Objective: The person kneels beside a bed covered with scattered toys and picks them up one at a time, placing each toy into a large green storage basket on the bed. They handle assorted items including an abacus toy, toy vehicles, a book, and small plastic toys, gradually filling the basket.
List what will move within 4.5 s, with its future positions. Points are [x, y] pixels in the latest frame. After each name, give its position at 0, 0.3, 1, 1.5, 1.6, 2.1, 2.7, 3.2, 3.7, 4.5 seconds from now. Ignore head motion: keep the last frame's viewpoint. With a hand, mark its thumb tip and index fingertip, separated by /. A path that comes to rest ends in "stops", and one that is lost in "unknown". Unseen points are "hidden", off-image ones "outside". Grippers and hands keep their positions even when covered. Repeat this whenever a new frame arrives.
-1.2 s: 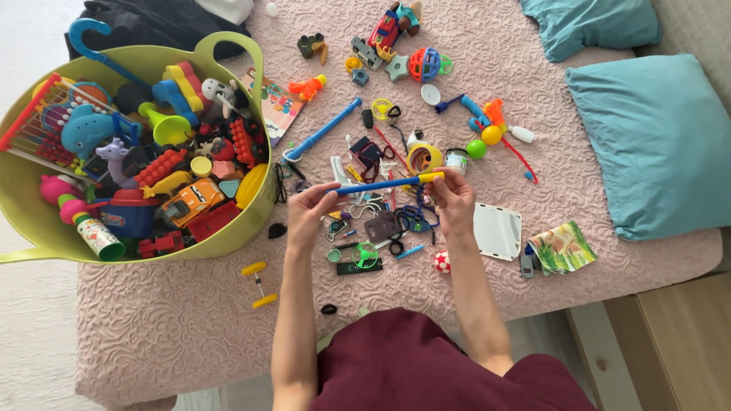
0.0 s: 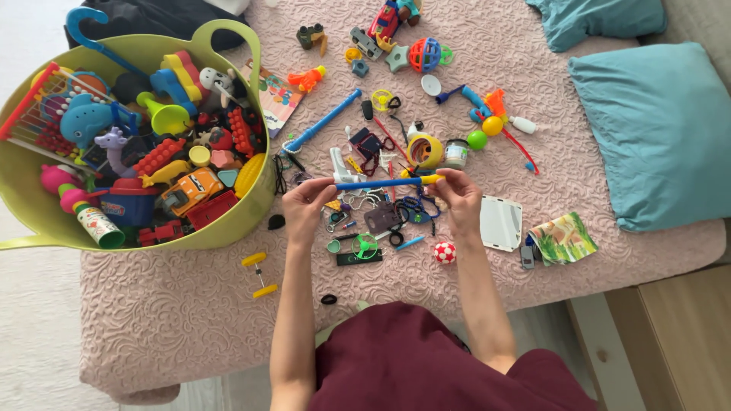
blue toy stick with yellow ends: [386, 183] [408, 190] [360, 152] [306, 137] [305, 138] [374, 175] [314, 178] [233, 151] [104, 41] [92, 17]
left hand: [332, 188]/[331, 179] [367, 201]/[367, 189] [323, 189]/[323, 179] [286, 189]/[286, 179] [285, 190]/[284, 181] [332, 200]/[332, 191] [316, 211]/[310, 197] [265, 180]/[251, 166] [193, 143]/[174, 127] [212, 150]/[193, 134]
right hand: [440, 179]/[439, 171] [459, 183]/[459, 175] [407, 239]/[406, 230] [416, 230]/[415, 225] [415, 222]/[414, 215] [402, 157]/[402, 143] [316, 164]/[310, 152] [227, 126]/[215, 83] [135, 11]/outside outside

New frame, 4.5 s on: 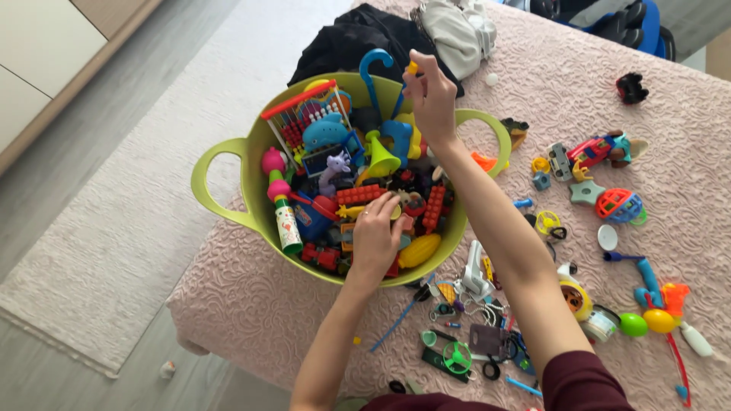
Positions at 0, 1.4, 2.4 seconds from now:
blue toy stick with yellow ends: [404, 91] [399, 104] [408, 108]
left hand: [403, 216]/[396, 195] [405, 224]/[400, 201] [408, 229]/[399, 216]
right hand: [406, 71]/[411, 54] [406, 87]/[412, 82] [491, 125]/[499, 112]

